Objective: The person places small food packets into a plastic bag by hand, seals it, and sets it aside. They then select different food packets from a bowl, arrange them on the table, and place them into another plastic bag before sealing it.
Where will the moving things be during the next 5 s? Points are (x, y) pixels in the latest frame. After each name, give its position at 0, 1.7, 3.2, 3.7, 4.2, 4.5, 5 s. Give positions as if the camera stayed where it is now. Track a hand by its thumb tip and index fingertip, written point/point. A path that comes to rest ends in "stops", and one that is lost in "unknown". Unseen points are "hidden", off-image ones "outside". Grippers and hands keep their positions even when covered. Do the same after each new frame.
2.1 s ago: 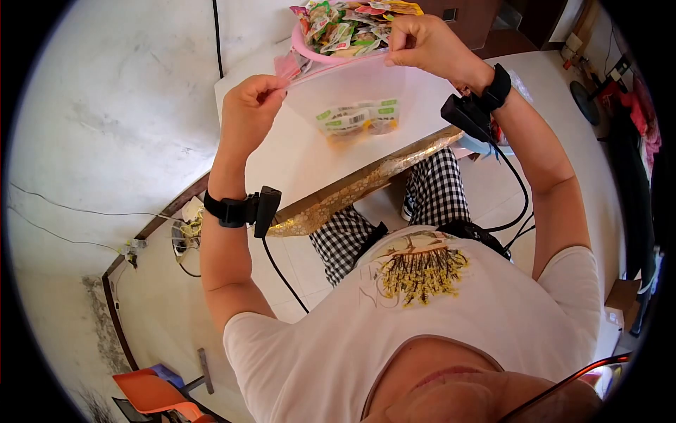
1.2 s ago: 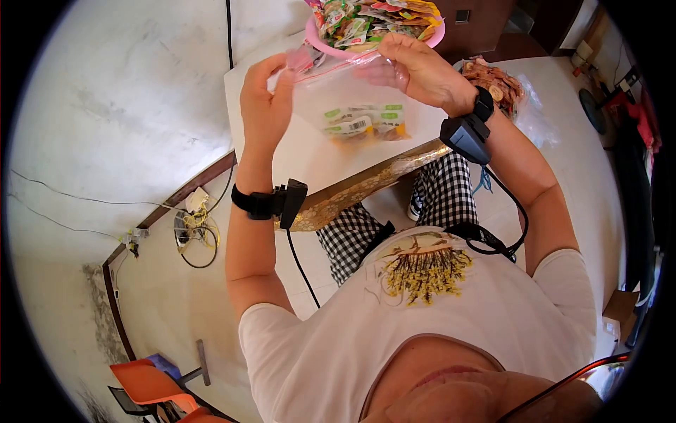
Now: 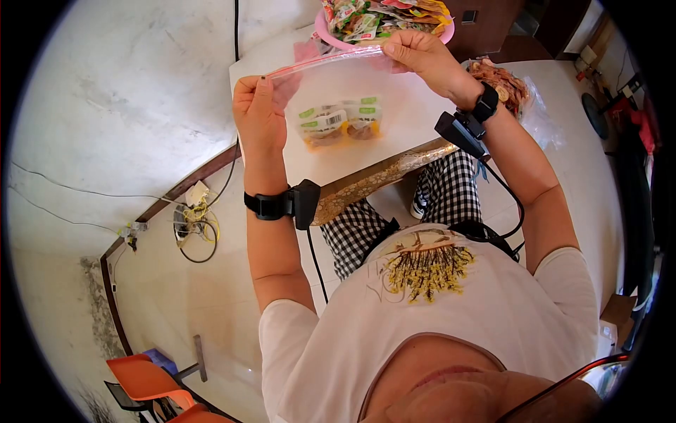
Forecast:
clear zip bag filled with food packets: (336, 100) (575, 239) (567, 296) hidden hidden hidden hidden
left hand: (264, 79)/(266, 79) (381, 126)/(379, 119) (375, 138)/(371, 121) (308, 130)/(288, 114) stops
right hand: (384, 44)/(383, 54) (592, 245)/(590, 250) (536, 277)/(536, 278) (508, 20)/(510, 20) (316, 96)/(317, 93) (304, 60)/(300, 59) (295, 57)/(290, 56)

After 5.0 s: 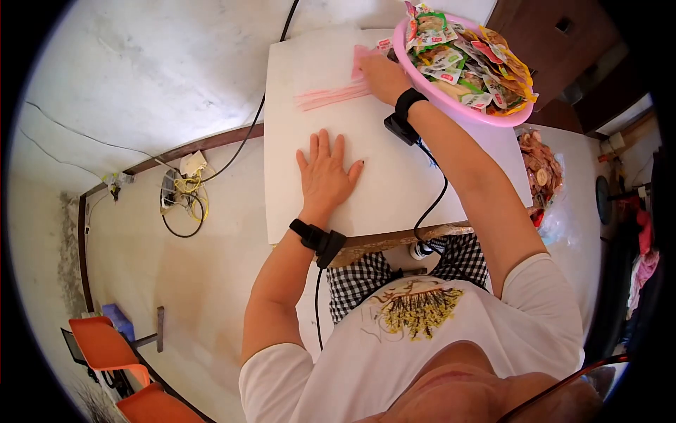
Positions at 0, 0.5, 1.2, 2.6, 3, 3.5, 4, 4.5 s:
clear zip bag with red seal line: hidden (338, 85) (357, 139) (344, 163) stops
yellow and white snack packet: hidden hidden hidden hidden hidden (495, 56) (525, 53) (460, 174)
right hand: (368, 72)/(361, 66) (363, 69)/(365, 69) (379, 153)/(377, 149) (518, 82)/(516, 69) (533, 70)/(534, 72) (498, 65)/(503, 56) (543, 42)/(541, 44) (471, 159)/(468, 162)

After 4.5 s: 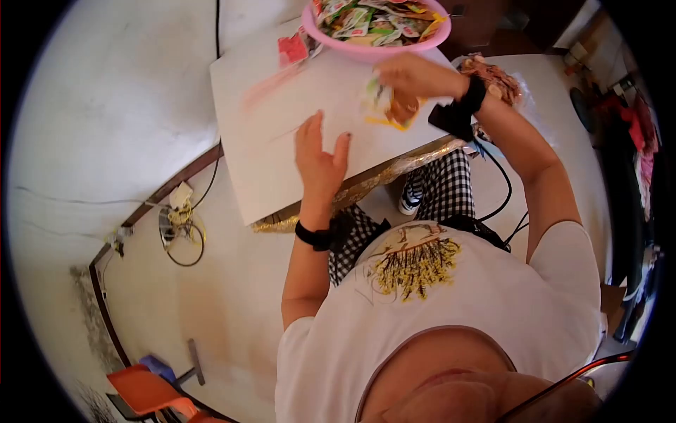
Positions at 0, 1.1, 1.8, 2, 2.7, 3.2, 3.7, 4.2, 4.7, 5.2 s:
yellow and white snack packet: (391, 103) (318, 123) stops
yellow and white snack packet: hidden (424, 21) (369, 101) (358, 107) stops
yellow and white snack packet: hidden hidden hidden hidden (409, 9) (408, 14) (412, 144) (392, 109) (388, 101) (385, 102)
left hand: (345, 136)/(322, 115) (313, 164)/(317, 157) (327, 155)/(323, 141) (356, 150)/(347, 127) (382, 152)/(364, 125) (381, 152)/(364, 127) (402, 161)/(390, 136) (391, 126)/(393, 123) (382, 145)/(377, 127) (385, 147)/(372, 123)
right hand: (382, 79)/(383, 84) (441, 11)/(438, 7) (373, 79)/(373, 82) (364, 89)/(365, 90) (426, 21)/(423, 13) (430, 13)/(427, 14) (421, 125)/(413, 119) (400, 99)/(397, 97) (402, 83)/(404, 76) outside

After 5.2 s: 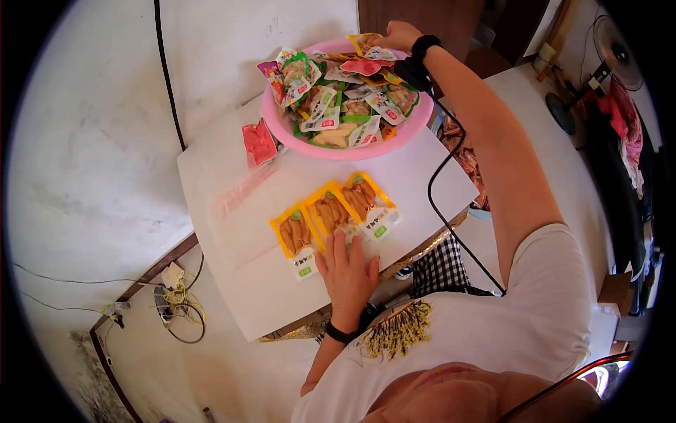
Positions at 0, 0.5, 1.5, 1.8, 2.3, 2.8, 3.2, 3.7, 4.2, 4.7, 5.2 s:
clear zip bag with red seal line: (255, 245) (255, 245) (255, 245) (255, 245) (248, 236) (232, 228) (192, 241) (285, 227) (354, 236) (380, 229) (367, 231)
yellow and white snack packet: (299, 242) (299, 242) (299, 242) (299, 242) (299, 242) (299, 242) (262, 259) (226, 282) stops
yellow and white snack packet: (334, 217) (334, 217) (334, 217) (334, 217) (334, 217) (334, 217) (293, 235) (242, 261) (257, 265) stops
yellow and white snack packet: (369, 205) (369, 205) (369, 205) (369, 205) (363, 208) (361, 212) (317, 236) (310, 253) (301, 275) stops
yellow and white snack packet: (371, 47) (369, 45) (406, 204) (400, 203) (391, 204) (383, 208) (341, 228) (334, 248) (324, 272) (324, 272) (317, 231)
left hand: (372, 261)/(356, 239) (373, 261)/(352, 238) (360, 285)/(354, 274) (328, 287)/(321, 275) (274, 260)/(261, 236) (230, 248)/(230, 245) (185, 271)/(183, 267) (282, 274)/(281, 270) (354, 259)/(350, 259) (389, 265)/(382, 261) (324, 231)/(283, 231)
right hand: (373, 46)/(390, 37) (385, 51)/(391, 49) (426, 197)/(418, 188) (415, 199)/(413, 183) (384, 238)/(365, 202) (383, 241)/(359, 207) (340, 258)/(314, 223) (315, 277)/(305, 251) (379, 269)/(381, 272) (412, 260)/(414, 255) (408, 261)/(410, 260)

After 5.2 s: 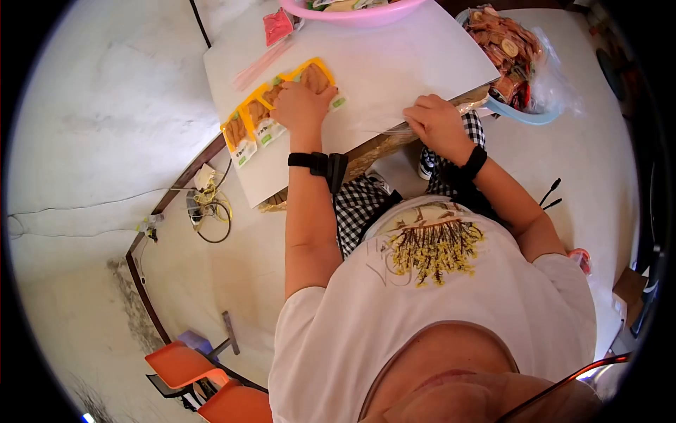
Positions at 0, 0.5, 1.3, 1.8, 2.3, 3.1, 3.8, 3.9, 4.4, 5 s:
clear zip bag with red seal line: (375, 93) (379, 94) (352, 102) (355, 107) (366, 98) (356, 93) (363, 96) (366, 95) (371, 97) (389, 80)
yellow and white snack packet: (278, 95) (278, 95) (278, 95) (278, 95) (278, 95) (278, 95) (298, 89) (297, 85) (330, 176) (392, 125)
yellow and white snack packet: (319, 82) (317, 76) (357, 157) (352, 104) (356, 90) (361, 62) stops
left hand: (331, 91)/(292, 92) (303, 89)/(295, 88) (335, 158)/(343, 157) (344, 141)/(342, 131) (349, 124)/(353, 117) (335, 110)/(323, 95) (303, 96)/(274, 88) (299, 95)/(282, 94) (317, 171)/(321, 161) (367, 128)/(375, 114)
right hand: (413, 120)/(415, 119) (414, 120)/(420, 121) (391, 121)/(395, 120) (381, 138)/(377, 135) (392, 135)/(392, 134) (400, 129)/(395, 124) (400, 132)/(396, 127) (401, 132)/(398, 127) (396, 122)/(399, 120) (401, 122)/(403, 119)

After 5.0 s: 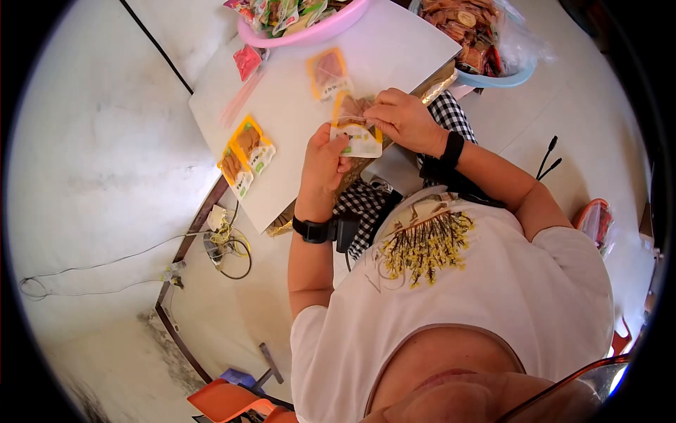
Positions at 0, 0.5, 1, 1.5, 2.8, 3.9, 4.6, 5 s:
yellow and white snack packet: (236, 172) (236, 172) (236, 172) (236, 172) (234, 173) (340, 94) (328, 74) (318, 69)
yellow and white snack packet: (357, 125) (355, 108) (362, 74) (359, 61) stops
left hand: (343, 134)/(348, 120) (349, 126)/(349, 114) (361, 97)/(361, 89) (368, 86)/(371, 79) (238, 190)/(231, 182) (334, 107)/(328, 95) (341, 98)/(333, 89) (331, 93)/(324, 83)
right hand: (373, 121)/(374, 117) (381, 118)/(376, 112) (385, 117)/(380, 111) (394, 116)/(384, 109) (376, 116)/(376, 113) (372, 117)/(363, 113) stops

